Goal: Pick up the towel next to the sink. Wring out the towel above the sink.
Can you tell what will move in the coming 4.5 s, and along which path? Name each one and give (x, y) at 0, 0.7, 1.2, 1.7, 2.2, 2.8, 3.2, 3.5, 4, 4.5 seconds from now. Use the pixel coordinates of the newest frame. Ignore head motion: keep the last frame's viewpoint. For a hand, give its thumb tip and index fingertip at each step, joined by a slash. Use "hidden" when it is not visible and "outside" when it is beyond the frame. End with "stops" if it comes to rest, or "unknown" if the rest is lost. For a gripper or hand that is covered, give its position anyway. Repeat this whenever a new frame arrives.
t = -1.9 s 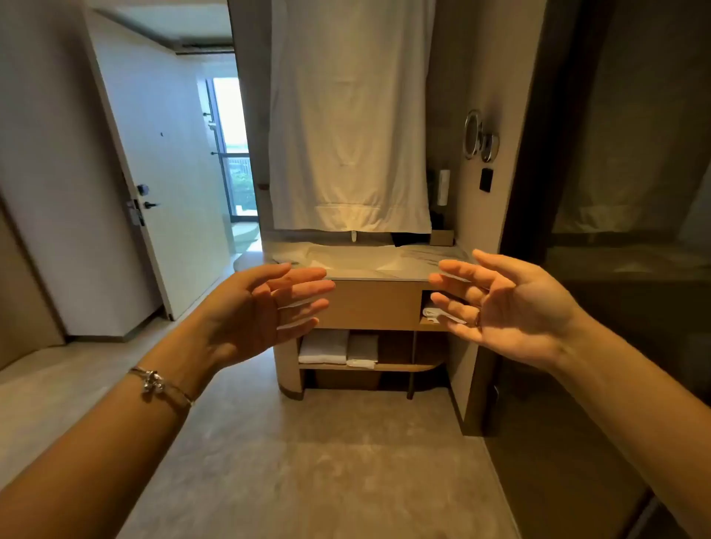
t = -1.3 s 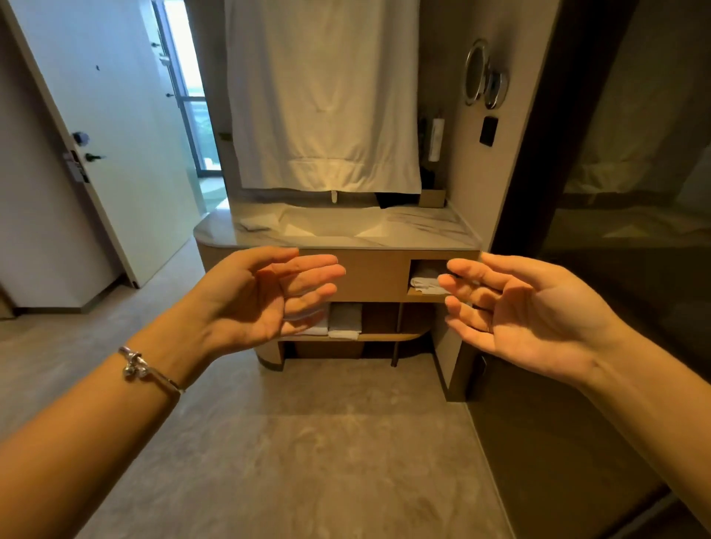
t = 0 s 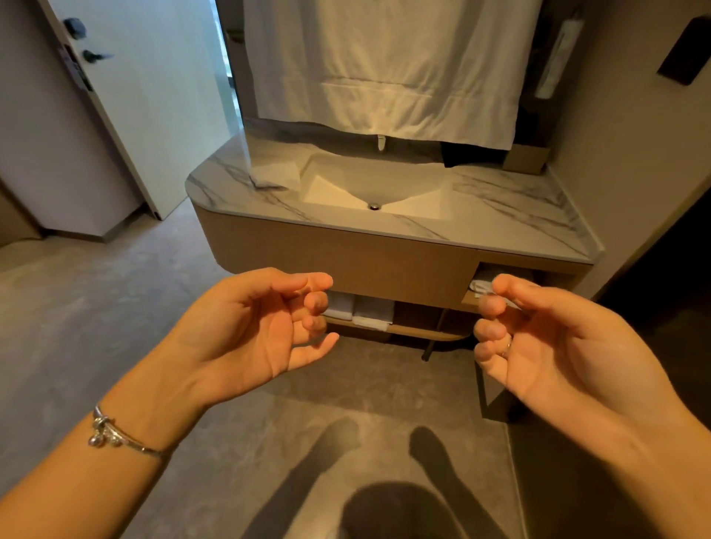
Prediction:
small white towel: (276, 174) (276, 174) (276, 174) (276, 174) (276, 174) (276, 181) (281, 171) (305, 132) (342, 133) (344, 158)
left hand: (311, 280)/(331, 281) (306, 151)/(309, 154) (270, 118)/(275, 125) (286, 103)/(290, 108) (287, 92)/(290, 98) (285, 182)/(259, 165) (281, 164)/(273, 165) (312, 120)/(317, 106) (330, 127)/(338, 115) (335, 153)/(334, 151)
right hand: (509, 289)/(493, 285) (411, 147)/(407, 149) (359, 109)/(354, 108) (361, 92)/(357, 94) (346, 79)/(343, 81) (348, 89)/(347, 90) (347, 91)/(345, 90) (344, 95)/(344, 104) (343, 123)/(359, 122) (342, 151)/(348, 157)

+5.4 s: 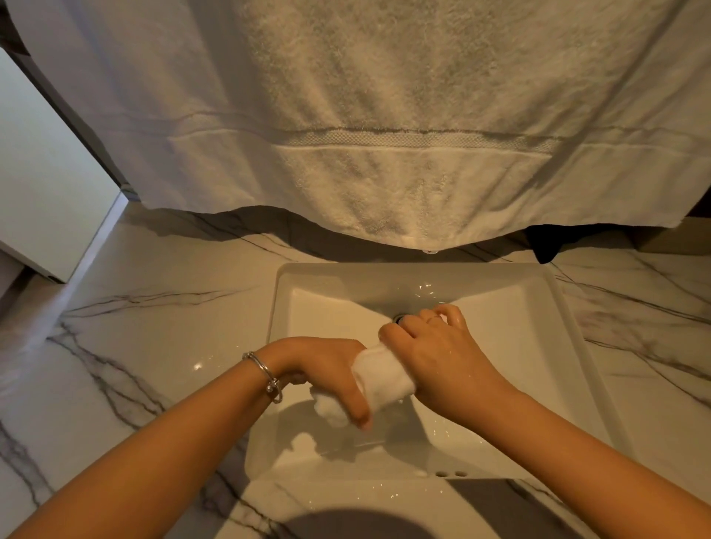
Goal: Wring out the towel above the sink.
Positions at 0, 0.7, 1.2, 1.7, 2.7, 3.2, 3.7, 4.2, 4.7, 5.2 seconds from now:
small white towel: (380, 378) (385, 343) (383, 339) (381, 340) (380, 334) (391, 338) (383, 322) (395, 312) (395, 319) (387, 326)
left hand: (366, 422)/(381, 391) (366, 343)/(377, 314) (366, 378)/(386, 357) (363, 337)/(367, 314) (358, 335)/(364, 314) (393, 377)/(406, 344) (371, 337)/(376, 324) (367, 292)/(385, 275) (369, 297)/(386, 283) (370, 327)/(369, 297)
right hand: (405, 372)/(388, 341) (391, 370)/(386, 359) (417, 332)/(400, 312) (392, 376)/(390, 367) (384, 352)/(385, 344) (403, 311)/(387, 301) (398, 328)/(390, 312) (382, 345)/(385, 335) (379, 352)/(386, 347) (376, 351)/(384, 335)

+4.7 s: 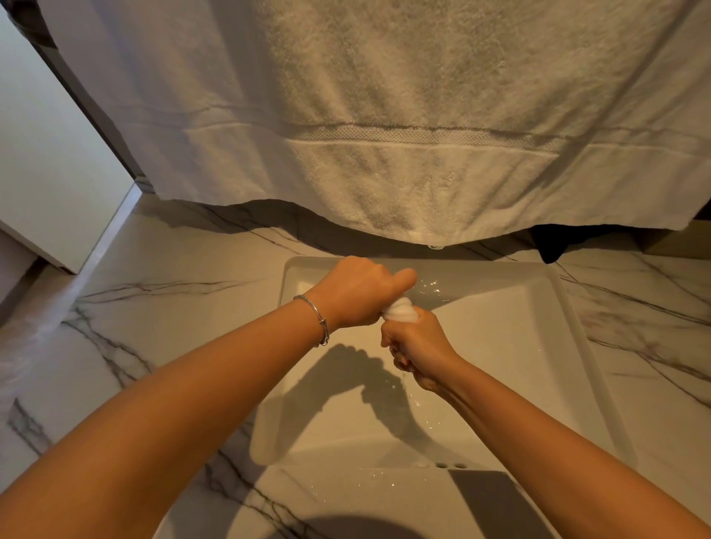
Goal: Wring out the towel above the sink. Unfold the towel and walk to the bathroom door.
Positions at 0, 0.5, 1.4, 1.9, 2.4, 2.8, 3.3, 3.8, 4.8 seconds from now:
small white towel: (400, 311) (392, 316) (412, 315) (402, 303) (466, 332) (501, 265) (479, 324) (548, 321) (655, 101)
left hand: (375, 289)/(392, 276) (375, 318)/(375, 287) (419, 309)/(397, 262) (348, 308)/(346, 304) (409, 336)/(404, 318) (411, 238)/(397, 237) (414, 264)/(390, 243) (467, 295)/(467, 279) (424, 83)/(438, 99)
right hand: (383, 342)/(390, 336) (380, 340)/(389, 325) (374, 348)/(377, 329) (462, 260)/(484, 285) (475, 220)/(531, 230) (604, 221)/(608, 184) (609, 190)/(583, 186) (588, 211)/(560, 205) (676, 139)/(674, 137)

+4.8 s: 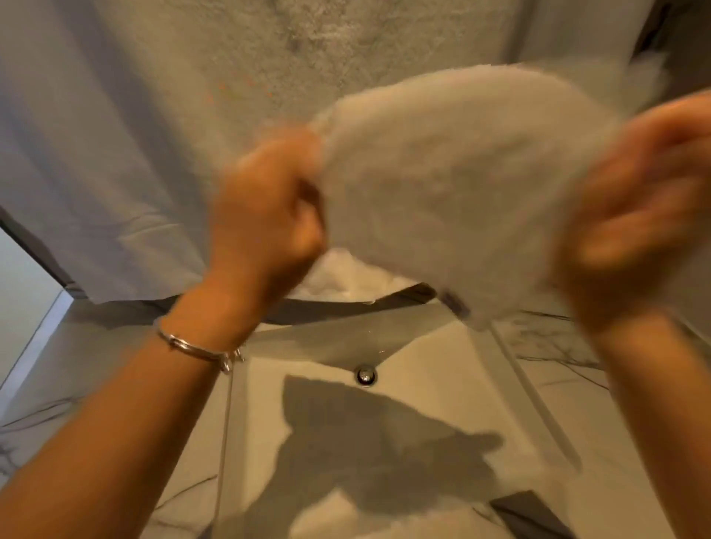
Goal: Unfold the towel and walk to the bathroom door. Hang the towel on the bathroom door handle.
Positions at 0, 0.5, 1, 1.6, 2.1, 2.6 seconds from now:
small white towel: (455, 189) (424, 420) hidden hidden hidden hidden
left hand: (303, 194)/(317, 202) (322, 281)/(318, 298) outside unknown
right hand: (481, 208)/(482, 206) (585, 288)/(585, 298) unknown

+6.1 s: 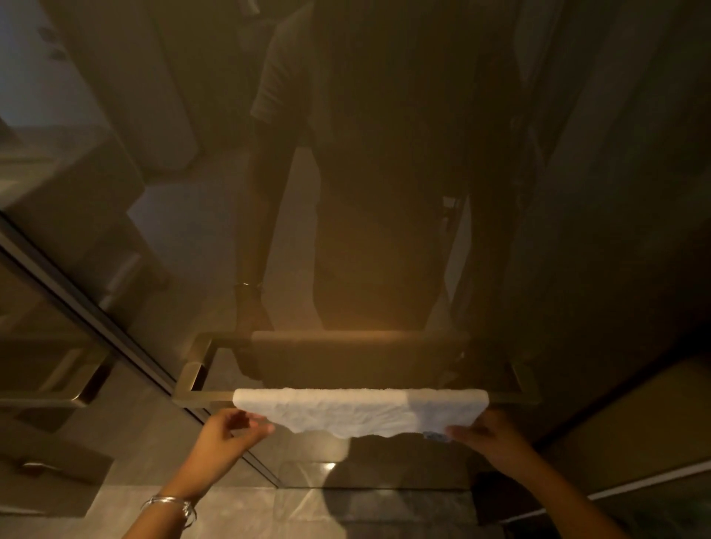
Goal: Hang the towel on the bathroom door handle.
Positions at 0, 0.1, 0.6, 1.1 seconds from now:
right hand: (448, 438)/(456, 438) (443, 436)/(450, 431) (436, 440)/(436, 442) (440, 441)/(442, 436)

